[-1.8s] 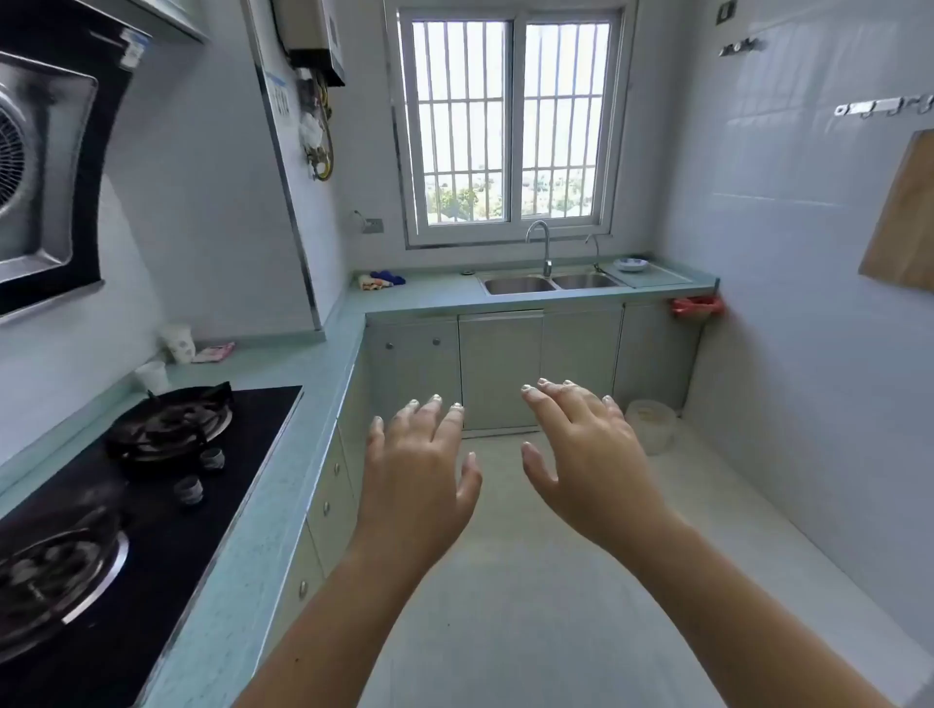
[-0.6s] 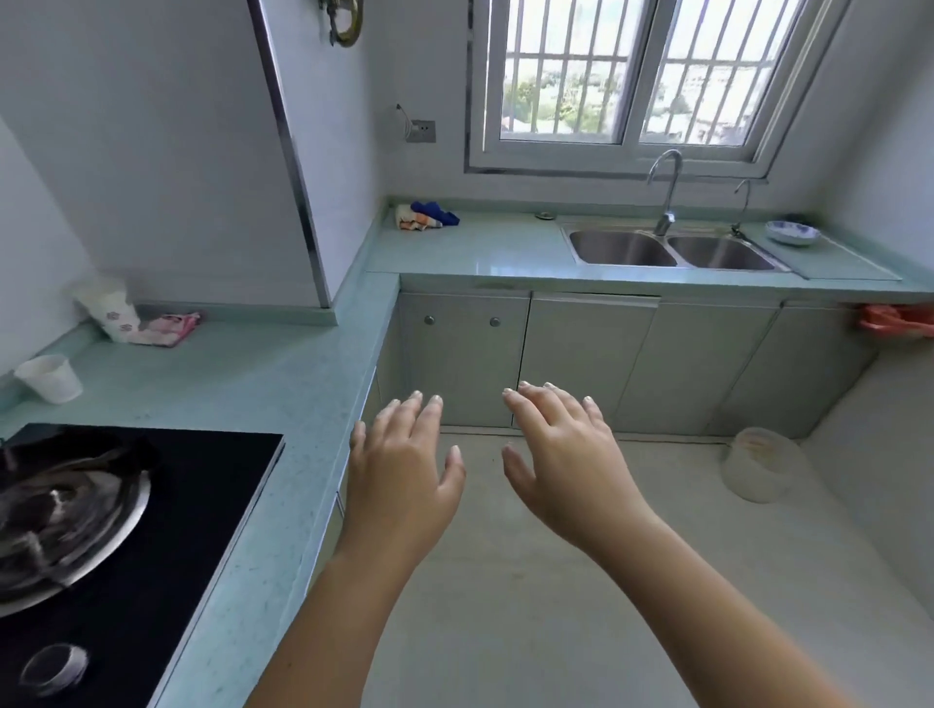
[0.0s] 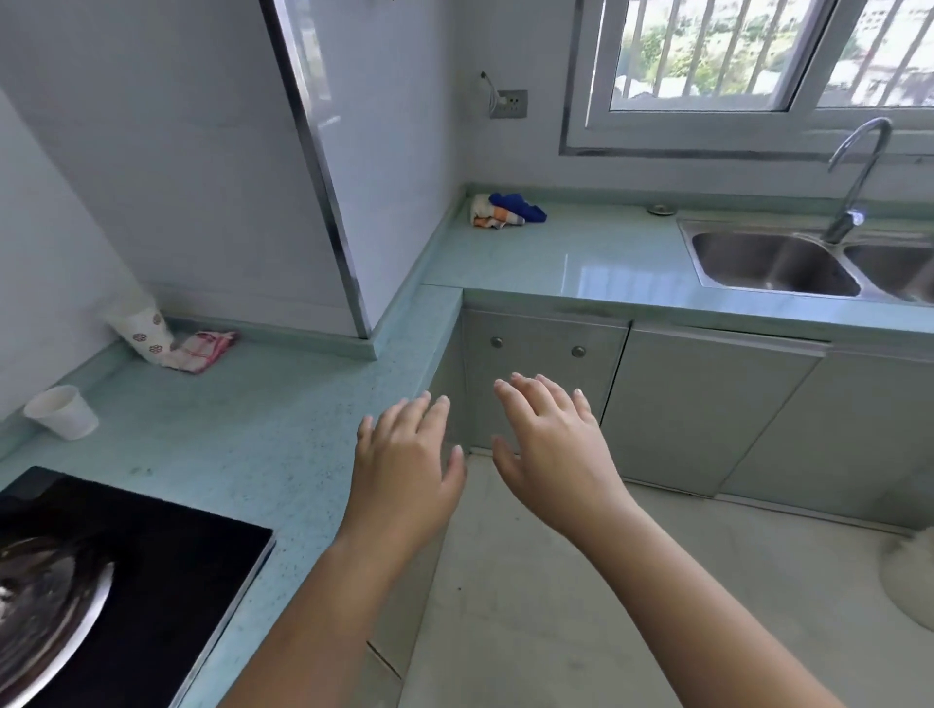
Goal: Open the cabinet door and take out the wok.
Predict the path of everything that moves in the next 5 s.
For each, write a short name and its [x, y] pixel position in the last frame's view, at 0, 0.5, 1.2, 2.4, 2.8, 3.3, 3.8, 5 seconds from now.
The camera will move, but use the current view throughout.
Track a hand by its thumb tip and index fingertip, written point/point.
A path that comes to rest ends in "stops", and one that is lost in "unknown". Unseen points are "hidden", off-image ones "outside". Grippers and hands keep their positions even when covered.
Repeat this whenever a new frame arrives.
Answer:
pale green cabinet door with metal trim: [409, 599] [409, 599] [409, 599] [409, 599] [408, 502] [421, 506] [450, 536] [467, 651]
left hand: [460, 435]/[446, 383] [451, 322]/[434, 294] [376, 324]/[348, 315] [424, 412]/[412, 411] [425, 406]/[405, 421] [466, 414]/[450, 425] [531, 454]/[517, 462] [581, 621]/[556, 670]
right hand: [500, 451]/[508, 396] [488, 345]/[487, 306] [393, 342]/[380, 315] [460, 383]/[441, 381] [455, 383]/[438, 384] [478, 394]/[463, 401] [540, 445]/[516, 439] [568, 541]/[530, 548]

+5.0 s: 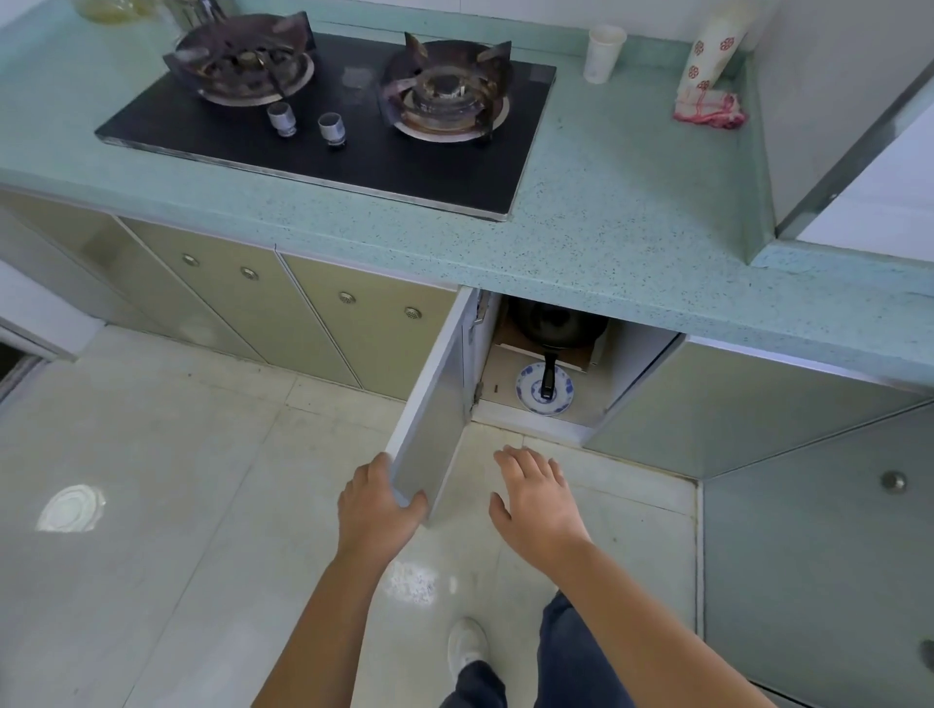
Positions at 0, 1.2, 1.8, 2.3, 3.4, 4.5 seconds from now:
pale green cabinet door with metal trim: [435, 409] [453, 390] stops
black wok with long handle: [556, 323] [556, 323] [556, 323] [558, 333] [557, 331] [552, 344]
left hand: [424, 492]/[392, 461] [535, 399]/[522, 380] [552, 373]/[542, 358] [554, 380]/[547, 368] [553, 380]/[548, 362] [551, 410]/[546, 387]
right hand: [496, 485]/[494, 444] [548, 393]/[554, 376] [557, 363]/[564, 353] [546, 367]/[549, 364] [542, 357]/[539, 366] [536, 382]/[538, 393]

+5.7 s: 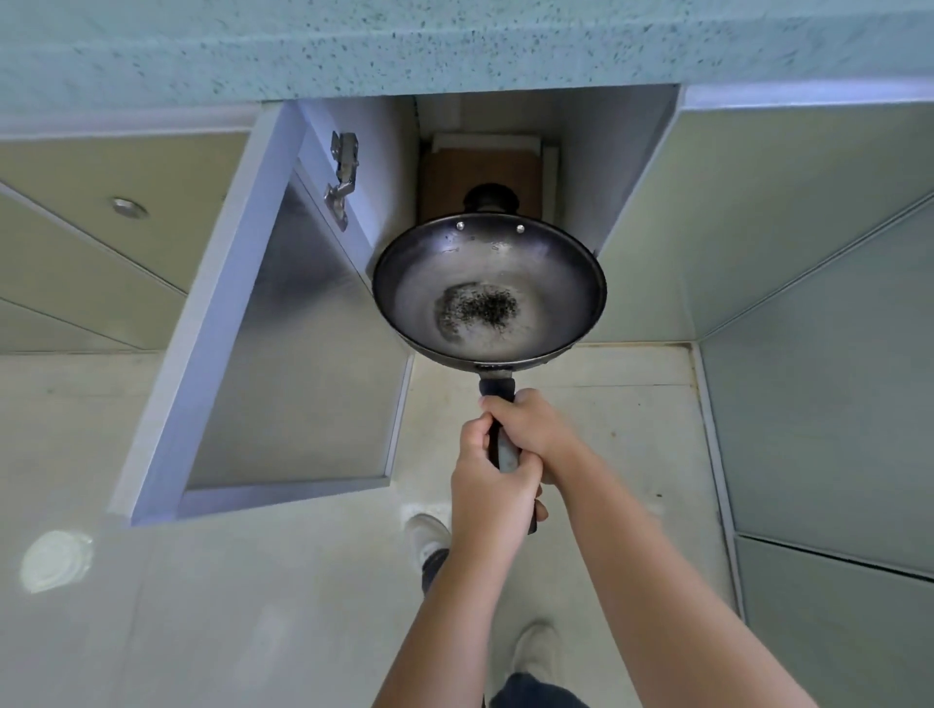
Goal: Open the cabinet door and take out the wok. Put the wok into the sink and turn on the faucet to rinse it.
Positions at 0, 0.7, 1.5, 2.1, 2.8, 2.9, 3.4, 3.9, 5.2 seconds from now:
black wok with long handle: [489, 292] [630, 438] hidden hidden hidden hidden hidden hidden hidden
left hand: [528, 449]/[514, 410] outside unknown
right hand: [484, 401]/[496, 422] [598, 652]/outside unknown

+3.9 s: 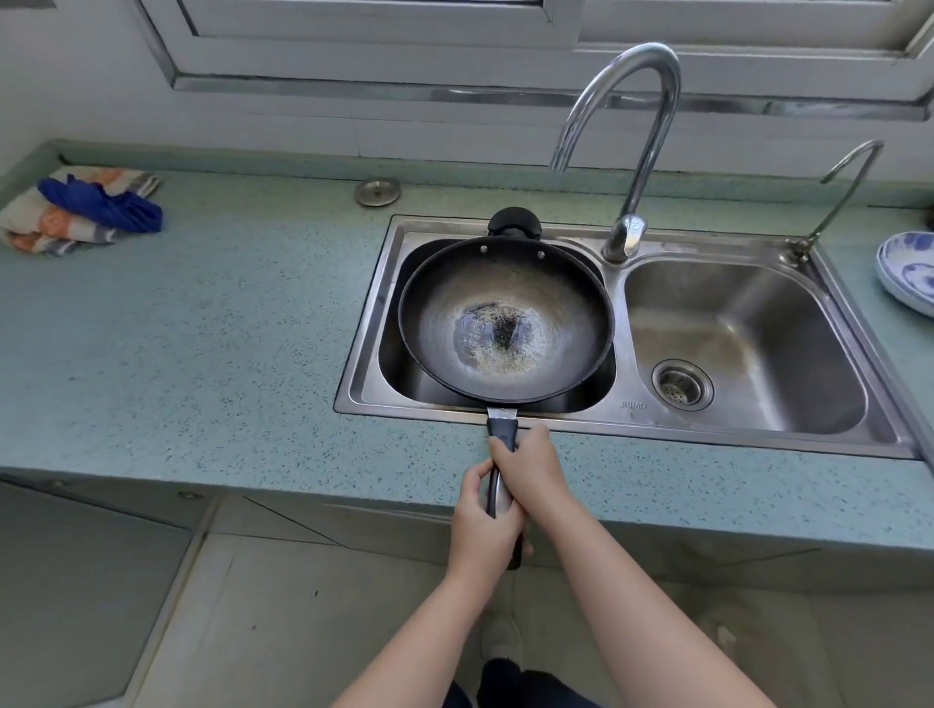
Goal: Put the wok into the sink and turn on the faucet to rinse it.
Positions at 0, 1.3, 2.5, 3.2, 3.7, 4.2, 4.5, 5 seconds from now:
left hand: [522, 497]/[513, 465] [617, 337]/[605, 321] [612, 290]/[591, 285] [557, 342]/[538, 329] [518, 421]/[498, 382] [518, 496]/[511, 464] [520, 498]/[507, 460] [530, 507]/[505, 485]
right hand: [494, 434]/[514, 438] [653, 335]/[669, 305] [638, 271]/[640, 255] [594, 342]/[601, 301] [551, 399]/[573, 363] [510, 460]/[527, 438] [497, 456]/[509, 449] [484, 455]/[485, 465]

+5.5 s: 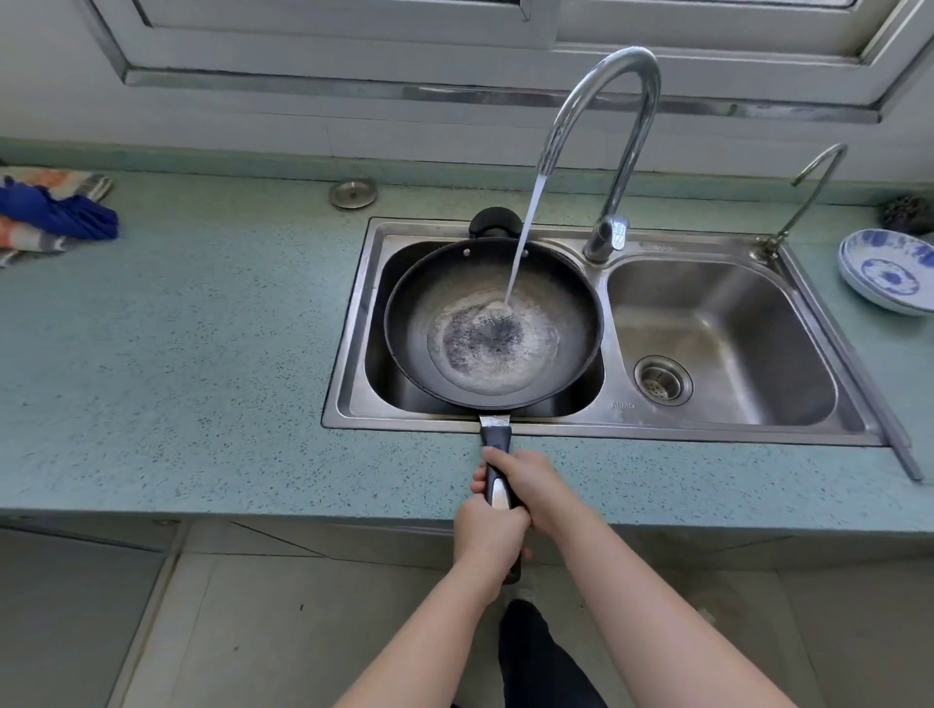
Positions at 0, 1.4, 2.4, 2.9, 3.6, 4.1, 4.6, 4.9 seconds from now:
black wok with long handle: [493, 324] [481, 322] [501, 319] [504, 303] [506, 298] [515, 305] [496, 299] [504, 285]
left hand: [518, 521]/[522, 515] [511, 513]/[493, 509] [491, 525]/[496, 518] [480, 522]/[478, 514] [511, 528]/[497, 523] [527, 506]/[531, 518] [528, 509]/[524, 519] [532, 484]/[521, 492]
right hand: [480, 453]/[482, 467] [478, 446]/[473, 466] [468, 456]/[470, 461] [459, 440]/[462, 454] [481, 444]/[486, 446] [505, 435]/[505, 448] [496, 434]/[507, 441] [495, 408]/[512, 416]

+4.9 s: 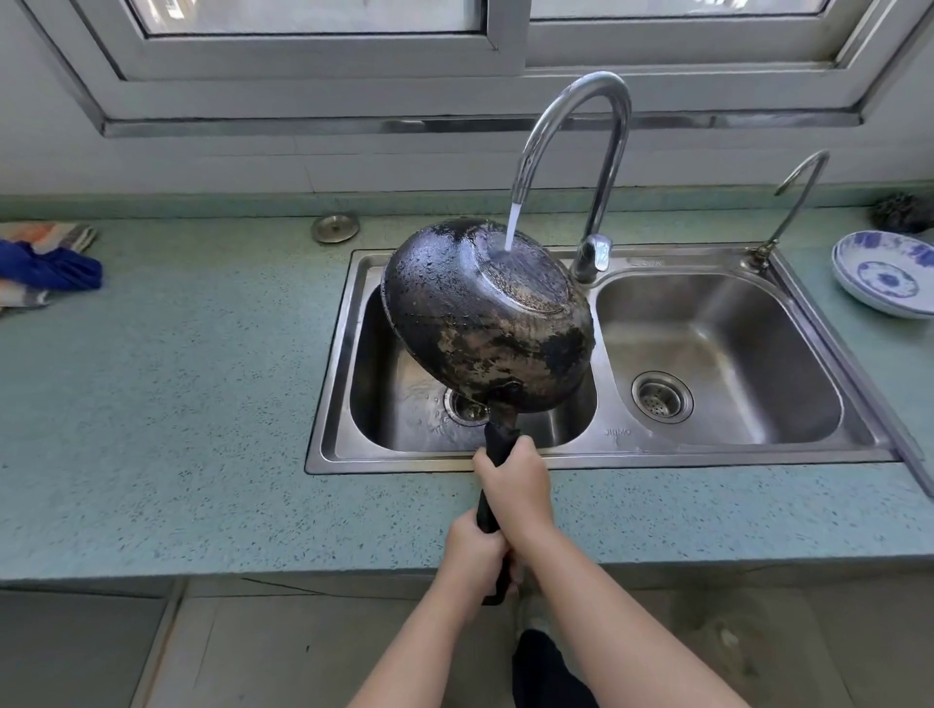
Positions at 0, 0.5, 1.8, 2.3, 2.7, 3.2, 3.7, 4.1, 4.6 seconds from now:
black wok with long handle: [487, 314] [482, 308] [481, 305] [500, 304] [511, 302] [525, 301] [503, 304] [484, 306] [479, 306]
left hand: [522, 528]/[511, 537] [499, 513]/[488, 526] [506, 513]/[502, 522] [498, 507]/[500, 520] [496, 507]/[498, 519] [499, 508]/[502, 511] [500, 507]/[500, 519] stops
right hand: [482, 446]/[499, 454] [466, 433]/[483, 444] [474, 429]/[492, 438] [475, 433]/[483, 444] [486, 440]/[490, 449] [489, 441]/[492, 451] [483, 433]/[489, 446] [471, 430]/[488, 438] [466, 428]/[486, 434]

